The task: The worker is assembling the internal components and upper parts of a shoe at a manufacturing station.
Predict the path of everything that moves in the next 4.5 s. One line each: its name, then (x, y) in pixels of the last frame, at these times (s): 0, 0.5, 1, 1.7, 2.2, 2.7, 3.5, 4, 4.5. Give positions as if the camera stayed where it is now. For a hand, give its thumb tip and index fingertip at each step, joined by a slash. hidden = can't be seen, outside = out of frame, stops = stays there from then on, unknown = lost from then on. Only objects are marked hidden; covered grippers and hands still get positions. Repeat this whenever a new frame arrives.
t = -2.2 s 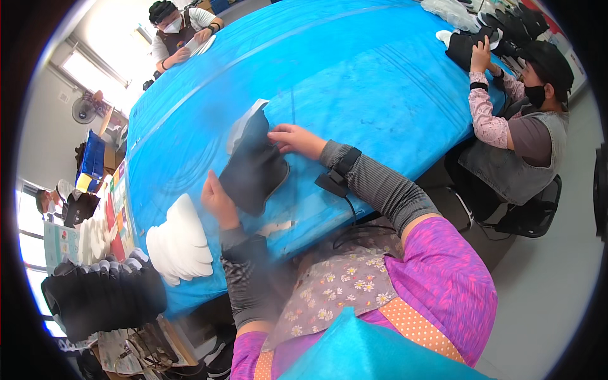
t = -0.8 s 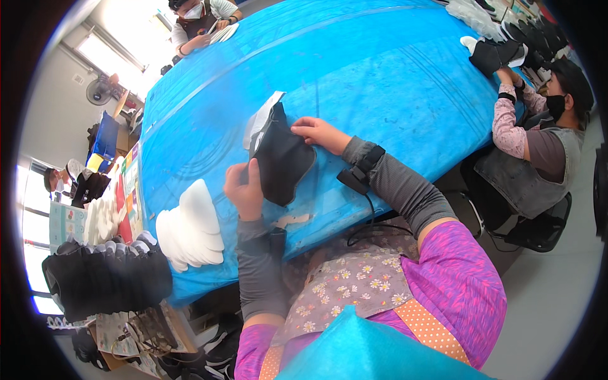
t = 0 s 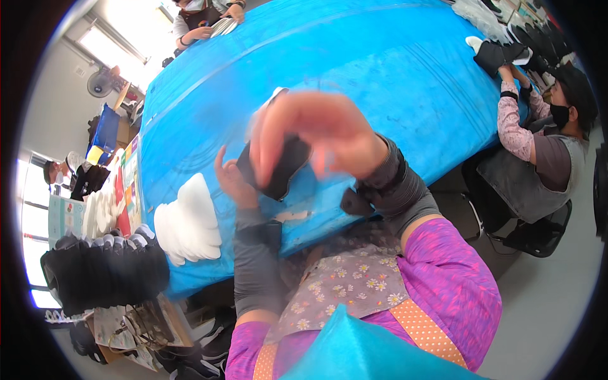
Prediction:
black shoe upper with white lining: (280, 166) (280, 166) (280, 166) (280, 166) (280, 166) (280, 166) (280, 166) (280, 166) (278, 153)
left hand: (231, 163)/(223, 149) (230, 163)/(223, 150) (226, 160)/(224, 148) (226, 160)/(226, 148) (227, 159)/(227, 146) (225, 158)/(228, 145) (230, 158)/(233, 147) (235, 159)/(239, 149) (244, 154)/(251, 152)
right hand: (316, 166)/(271, 164) (436, 306)/(366, 295) (444, 292)/(380, 271) (499, 266)/(415, 260) (504, 263)/(429, 249) (492, 249)/(414, 238) (399, 265)/(360, 257) (351, 255)/(322, 234) (225, 122)/(230, 117)

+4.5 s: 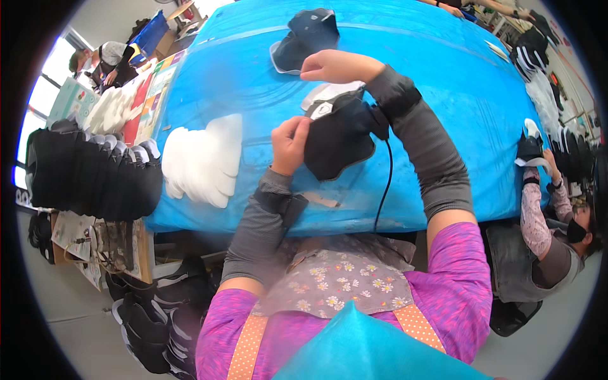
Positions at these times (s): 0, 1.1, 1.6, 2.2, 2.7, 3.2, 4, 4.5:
black shoe upper with white lining: (337, 136) (340, 139) (342, 138) (336, 137) (342, 136) (330, 133) (58, 205) (31, 170)
black shoe upper with white lining: (306, 38) (308, 39) (313, 38) (305, 26) (360, 35) (401, 75) (275, 140) (275, 140)
left hand: (304, 120)/(310, 121) (329, 136)/(321, 136) (330, 136)/(324, 135) (322, 135)/(317, 136) (329, 131)/(321, 132) (310, 121)/(305, 129) (59, 219)/(55, 195) unknown
right hand: (301, 79)/(305, 78) (295, 88)/(295, 79) (312, 72)/(313, 69) (326, 17)/(328, 14) (413, 32)/(411, 33) (448, 110)/(444, 108) (375, 131)/(374, 139) (125, 184)/(123, 157)

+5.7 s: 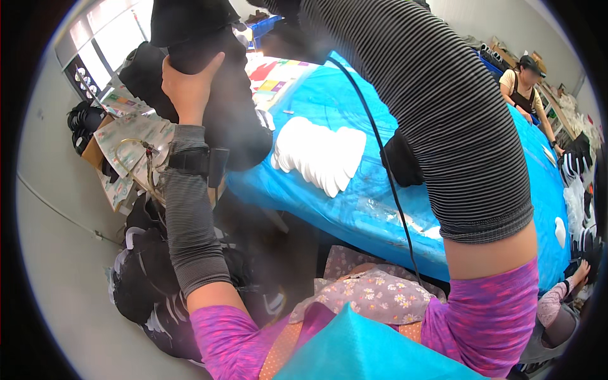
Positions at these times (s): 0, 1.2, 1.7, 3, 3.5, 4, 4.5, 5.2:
black shoe upper with white lining: (193, 28) (200, 23) (192, 39) (212, 24) stops
white heel stiffener sheet: (350, 150) (350, 150) hidden (348, 142) (341, 134) (412, 224) (417, 217) (425, 209)
left hand: (222, 56)/(171, 54) (196, 6)/(206, 3) (205, 5)/(210, 5) (348, 160)/(338, 136) (333, 145)/(326, 145) (389, 212)/(398, 211) (410, 214)/(413, 192) (418, 220)/(434, 195)
right hand: outside (191, 3)/outside (199, 19)/(207, 7) (459, 222)/(454, 219) (460, 219)/(456, 214) (435, 227)/(437, 221) (433, 221)/(432, 223) (413, 222)/(423, 215)

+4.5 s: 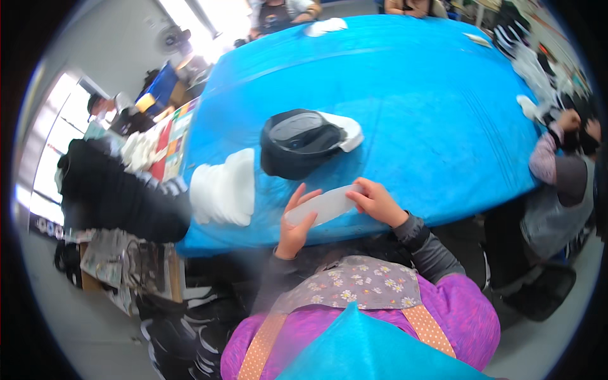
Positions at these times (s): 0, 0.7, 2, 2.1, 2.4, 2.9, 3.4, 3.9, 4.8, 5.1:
black shoe upper with white lining: (306, 142) (306, 142) (314, 196) (314, 200) (315, 208) (313, 206) (313, 207) (313, 207) (310, 207) (306, 207)
white heel stiffener sheet: (323, 205) (329, 191) (378, 184) (376, 181) (303, 189) (279, 195) (277, 196) (276, 195) stops
left hand: (302, 213)/(303, 185) (329, 205)/(324, 175) (260, 191)/(262, 165) (260, 193)/(265, 166) (269, 206)/(268, 177) (263, 208)/(269, 180) (262, 208)/(269, 182) (263, 208)/(270, 183) (281, 189)/(278, 172) (279, 183)/(277, 169)
right hand: (347, 196)/(350, 197) (323, 211)/(337, 194) (385, 206)/(386, 159) (382, 206)/(384, 157) (314, 223)/(331, 176) (294, 224)/(307, 180) (290, 226)/(309, 185) (289, 225)/(307, 184) (285, 226)/(302, 185) (284, 225)/(301, 185)

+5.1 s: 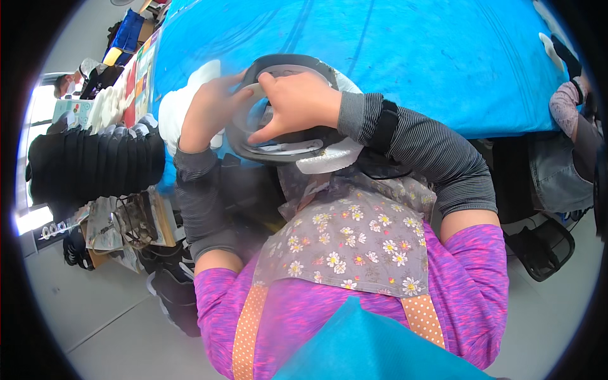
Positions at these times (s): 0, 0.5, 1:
right hand: (257, 141)/(277, 88) (255, 132)/(268, 86) (259, 130)/(252, 119)

